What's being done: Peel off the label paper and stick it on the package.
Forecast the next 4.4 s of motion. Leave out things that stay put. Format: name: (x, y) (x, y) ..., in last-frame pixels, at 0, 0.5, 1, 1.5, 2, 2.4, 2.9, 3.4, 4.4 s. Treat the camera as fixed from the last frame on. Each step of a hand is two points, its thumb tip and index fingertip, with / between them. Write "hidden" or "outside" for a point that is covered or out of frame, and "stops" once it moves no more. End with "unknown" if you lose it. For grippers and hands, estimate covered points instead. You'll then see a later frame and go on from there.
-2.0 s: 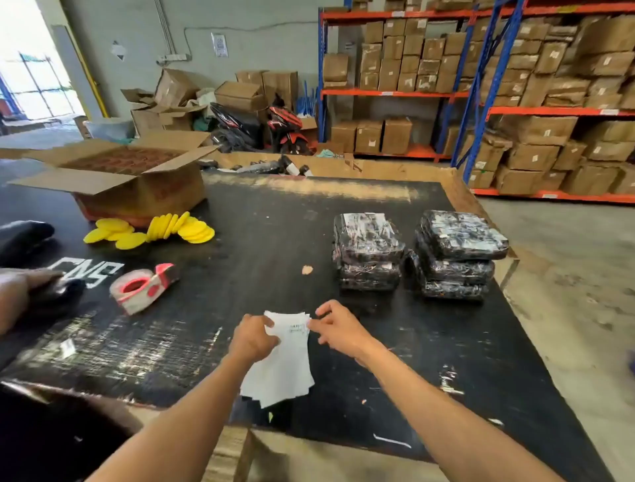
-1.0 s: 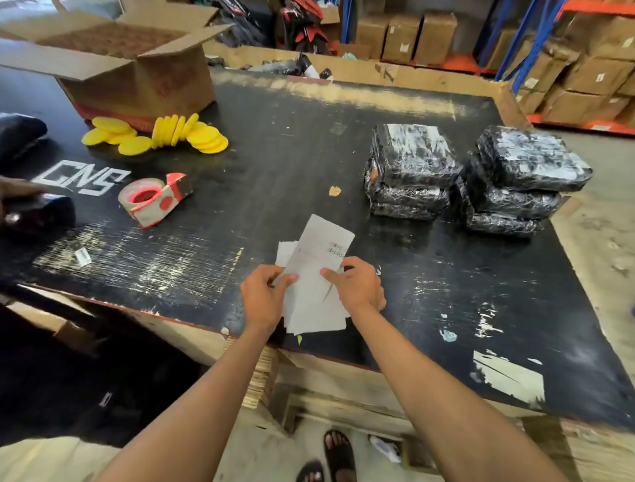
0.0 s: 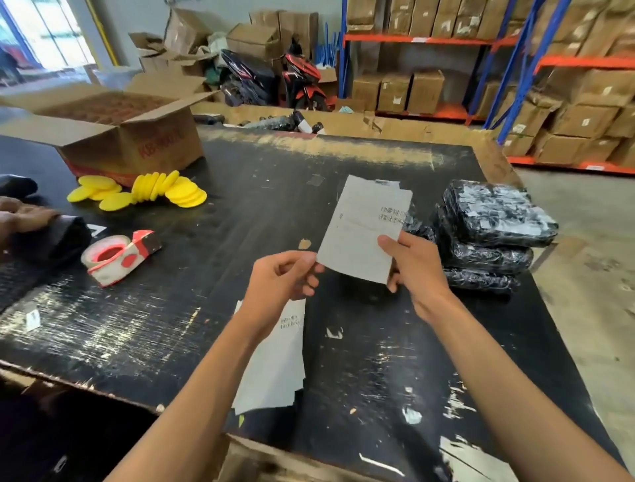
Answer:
white shipping label: (364, 230) (376, 227) (398, 225) (389, 242) (366, 274) (360, 308) (351, 294) (362, 273) (390, 295)
white label backing paper: hidden hidden hidden hidden hidden hidden hidden (342, 282) (265, 261)
left hand: (310, 256)/(323, 265) (331, 239)/(342, 246) (348, 246)/(356, 253) (352, 251)/(360, 256) (348, 254)/(358, 258) (352, 265)/(360, 276) (351, 269)/(356, 278) (329, 273)/(338, 276) (258, 254)/(253, 249)
right hand: (380, 239)/(372, 236) (388, 236)/(379, 228) (410, 234)/(403, 225) (400, 245)/(390, 238) (370, 258)/(375, 226) (358, 280)/(357, 275) (355, 277)/(351, 281) (382, 274)/(386, 276) (420, 286)/(422, 289)

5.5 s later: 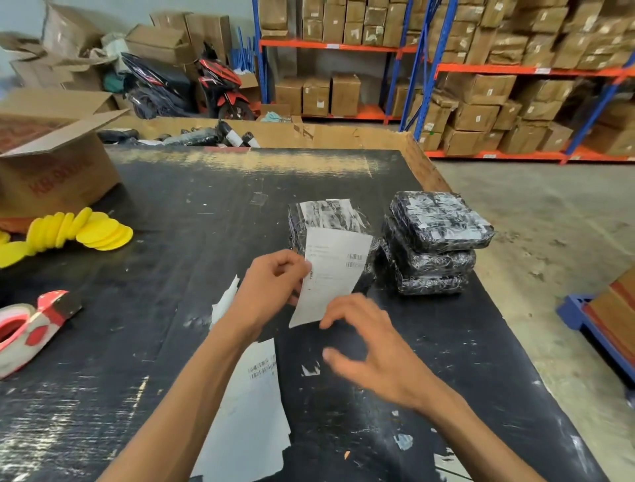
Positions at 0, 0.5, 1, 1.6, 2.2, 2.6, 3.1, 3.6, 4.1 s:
white shipping label: (330, 273) (339, 243) (337, 210) (335, 219) (333, 218) (334, 223) (333, 225) stops
left hand: (306, 262)/(310, 276) (306, 235)/(310, 239) (317, 219)/(313, 213) (313, 232)/(310, 221) (311, 229)/(297, 204) (332, 247)/(311, 210) (328, 252)/(310, 199) (315, 203)/(310, 202) (308, 200)/(313, 202)
right hand: (323, 354)/(319, 327) (364, 244)/(364, 242) (356, 212)/(357, 214) (353, 219)/(358, 221) (344, 230)/(360, 222) (352, 226)/(358, 183) (344, 218)/(341, 197) (342, 205)/(344, 195) (342, 195)/(355, 202)

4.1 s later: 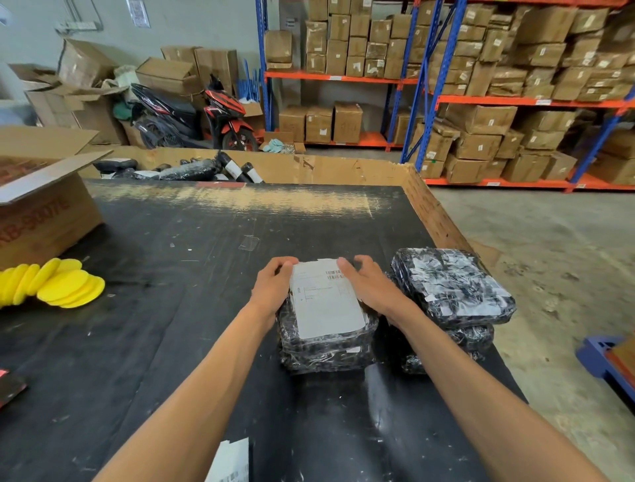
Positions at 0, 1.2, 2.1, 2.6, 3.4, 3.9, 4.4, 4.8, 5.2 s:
white shipping label: (325, 297) (327, 301) (324, 307) (326, 320) outside outside outside stops
black plastic-wrapped package: (326, 304) (326, 304) (323, 306) (325, 307) outside outside outside stops
left hand: (296, 262)/(303, 263) (318, 297)/(266, 266) (313, 340)/(286, 269) (304, 334)/(299, 302) outside/(309, 481) outside outside outside outside
right hand: (335, 258)/(351, 260) (338, 297)/(346, 267) (360, 338)/(349, 287) (339, 342)/(355, 291) outside/(397, 465) outside outside outside outside

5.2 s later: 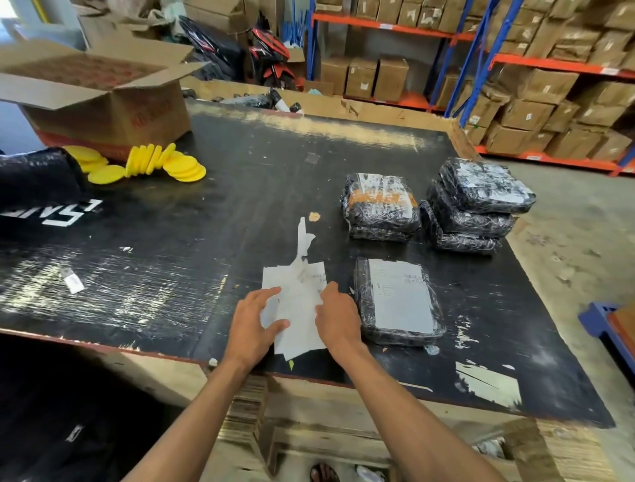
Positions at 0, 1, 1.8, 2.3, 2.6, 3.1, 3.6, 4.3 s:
white shipping label: (296, 303) (338, 238) (354, 240) (334, 284) (345, 296) (341, 311) (343, 311) (375, 260)
left hand: (289, 321)/(280, 289) (293, 274)/(304, 273) (312, 279)/(322, 278) (319, 277)/(328, 283) (329, 276)/(339, 284) (340, 281)/(349, 288) (343, 280)/(345, 290) (288, 245)/(291, 248)
right hand: (322, 306)/(328, 295) (358, 260)/(342, 267) (375, 263)/(359, 272) (358, 272)/(363, 250) (349, 282)/(333, 274) (349, 291)/(337, 282) (364, 276)/(352, 288) (426, 254)/(415, 255)

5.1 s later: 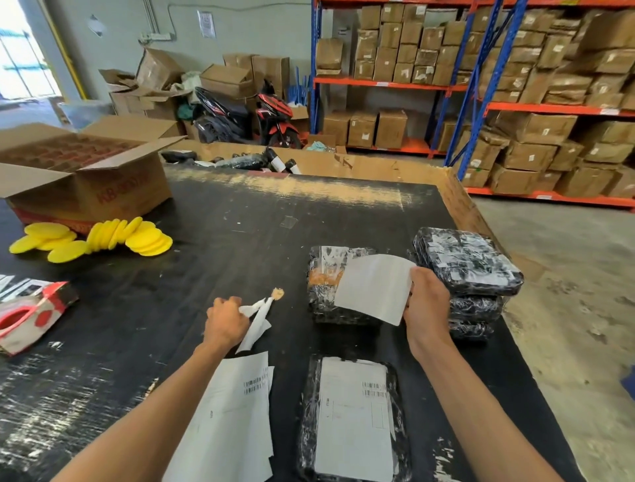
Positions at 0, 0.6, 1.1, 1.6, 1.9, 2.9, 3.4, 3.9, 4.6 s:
white shipping label: (375, 286) (353, 242) (347, 237) (352, 249) (347, 255) (347, 264) (346, 266) (346, 273) (347, 275)
white label backing paper: (249, 309) hidden hidden hidden (234, 314) stops
left hand: (235, 318)/(239, 308) (327, 231)/(330, 254) (324, 229)/(328, 233) (329, 237)/(333, 240) (328, 252)/(328, 246) (333, 271)/(329, 259) (342, 266)/(336, 234) (335, 253)/(338, 243) (329, 250)/(331, 241)
right hand: (411, 270)/(399, 277) (362, 244)/(362, 258) (325, 293)/(326, 266) (371, 253)/(368, 253) (366, 264)/(362, 265) (354, 279)/(370, 278) (365, 252)/(370, 234) (364, 259)/(349, 240) (373, 264)/(368, 250)

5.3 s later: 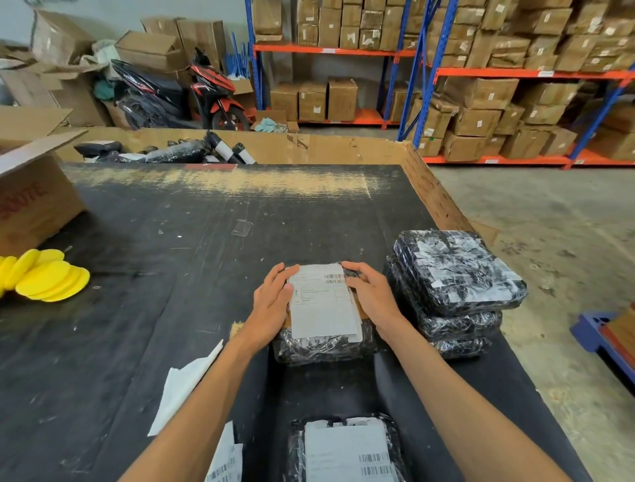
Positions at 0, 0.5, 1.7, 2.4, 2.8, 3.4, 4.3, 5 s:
white shipping label: (320, 301) (317, 303) (321, 305) (321, 306) (329, 300) (352, 472) outside outside
black wrapped package with orange tape: (323, 313) (321, 312) (324, 311) (320, 308) (325, 298) (349, 440) outside outside
left hand: (291, 281)/(299, 264) (301, 338)/(293, 268) (305, 340)/(291, 278) (284, 294)/(271, 276) (298, 292)/(275, 265) (307, 424)/(286, 371) outside/(220, 460) outside
right hand: (348, 280)/(339, 265) (342, 310)/(341, 267) (351, 320)/(346, 283) (340, 300)/(358, 290) (347, 291)/(347, 291) (379, 415)/(397, 413) outside/(280, 444) outside

